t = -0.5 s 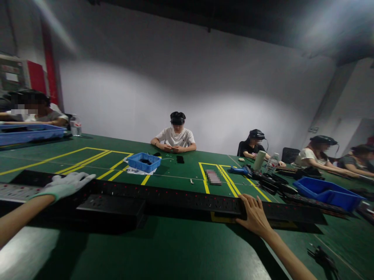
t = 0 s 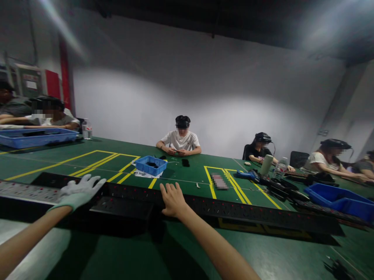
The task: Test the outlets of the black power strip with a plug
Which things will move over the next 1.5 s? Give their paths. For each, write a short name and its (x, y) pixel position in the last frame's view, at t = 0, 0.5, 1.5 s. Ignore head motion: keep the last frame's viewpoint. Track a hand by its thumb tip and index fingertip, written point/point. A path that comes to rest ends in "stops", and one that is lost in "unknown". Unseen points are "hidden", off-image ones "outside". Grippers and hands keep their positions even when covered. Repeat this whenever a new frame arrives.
long black power strip with red buttons: hidden (45, 202) (32, 200)
right hand: (161, 212)/(161, 187) (161, 195)/(164, 188) (160, 196)/(163, 189)

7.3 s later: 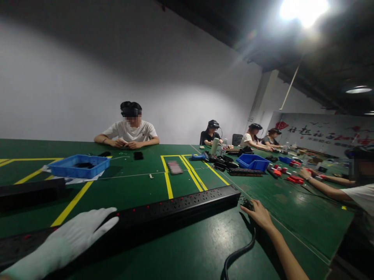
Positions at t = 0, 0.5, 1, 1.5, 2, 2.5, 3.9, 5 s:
long black power strip with red buttons: hidden (126, 227) (128, 224) (130, 223) (132, 222) (120, 239) hidden (82, 263)
black plug with cable: (248, 205) (247, 204) (247, 204) (247, 202) (246, 201) (242, 201) (245, 184) (179, 215)
right hand: (243, 205)/(247, 200) (244, 206)/(247, 201) (247, 205)/(247, 201) (247, 204)/(247, 199) (247, 203)/(247, 199) (242, 203)/(242, 197) (257, 196)/(252, 182) (180, 205)/(172, 199)

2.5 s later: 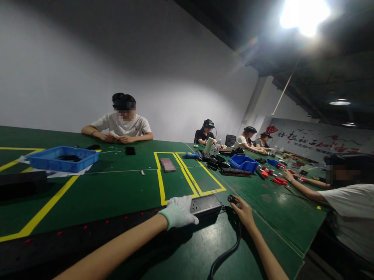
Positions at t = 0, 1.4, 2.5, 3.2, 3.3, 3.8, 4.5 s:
long black power strip with red buttons: (108, 236) hidden (65, 261) (61, 268) (60, 268) (52, 270) (37, 273)
black plug with cable: (232, 200) (236, 184) (172, 213) (165, 212) (164, 214) (163, 217) (165, 218)
right hand: (232, 202)/(232, 196) (246, 196)/(243, 183) (173, 203)/(165, 197) (163, 207)/(152, 212) (162, 209)/(152, 214) (164, 213)/(154, 221) (164, 213)/(161, 224)

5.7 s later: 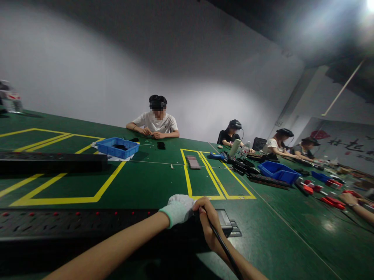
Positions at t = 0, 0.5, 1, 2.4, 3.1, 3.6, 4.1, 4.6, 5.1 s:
long black power strip with red buttons: (111, 229) (110, 228) (127, 227) (149, 218) (148, 219) (146, 222) stops
black plug with cable: (199, 214) (187, 221) (191, 218) stops
left hand: (196, 213)/(194, 204) (192, 213)/(192, 206) (193, 206)/(200, 206) (194, 209)/(198, 210) (199, 206)/(205, 195) (198, 205)/(202, 192) (194, 208)/(198, 201) (196, 205)/(199, 200) (197, 203)/(195, 202)
right hand: (202, 209)/(196, 213) (186, 219)/(182, 225) (189, 220)/(185, 223) (192, 237)/(194, 219) (203, 235)/(192, 218) (201, 236)/(192, 217) stops

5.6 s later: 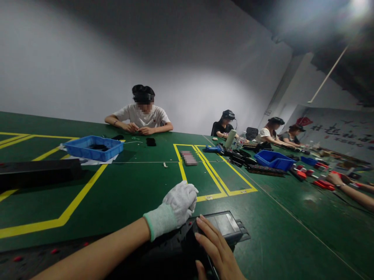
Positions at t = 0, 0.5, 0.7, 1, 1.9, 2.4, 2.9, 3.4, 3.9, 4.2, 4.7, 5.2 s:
black plug with cable: (197, 232) (197, 231) (195, 230) (197, 231) (195, 229) (197, 229) (197, 229) (198, 229) (198, 228) (198, 225) stops
left hand: (190, 207)/(194, 203) (190, 207)/(188, 207) (191, 209)/(188, 208) (195, 208)/(192, 205) (192, 184)/(198, 200) (192, 184)/(197, 200) (192, 186)/(196, 203) (194, 191)/(195, 205) (196, 192)/(195, 204) (196, 193)/(194, 204) (197, 213)/(198, 212) (199, 218)/(201, 216)
right hand: (205, 254)/(196, 233) (207, 254)/(195, 234) (208, 254)/(195, 234) (207, 255)/(195, 235) (208, 255)/(195, 234) (207, 254)/(195, 234) (206, 254)/(195, 235) (213, 243)/(201, 233) (212, 235)/(204, 230) (211, 232)/(204, 226) (212, 230)/(205, 223) (212, 229)/(204, 224)

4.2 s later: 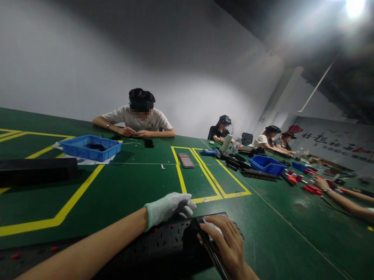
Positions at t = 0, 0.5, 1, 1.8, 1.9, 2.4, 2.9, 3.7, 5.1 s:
long black power strip with red buttons: (127, 254) (129, 253) (129, 253) (128, 252) (128, 254) (128, 255) (127, 252) (114, 254) (122, 256)
black plug with cable: (196, 226) (197, 225) (196, 224) (197, 228) (197, 230) (197, 227) (201, 256) (185, 230) (183, 233)
left hand: (194, 195)/(192, 206) (195, 215)/(195, 215) (196, 220)/(198, 219) (196, 222)/(199, 218) (196, 221)/(199, 218) (197, 221)/(199, 219) (195, 222)/(198, 219) (183, 215)/(174, 217) (188, 213)/(182, 214)
right hand: (208, 232)/(202, 227) (210, 230)/(203, 224) (210, 230)/(203, 225) (208, 245)/(203, 242) (209, 245)/(204, 242) (211, 231)/(206, 226) (224, 257)/(222, 265) (198, 232)/(197, 230) (192, 257)/(182, 247)

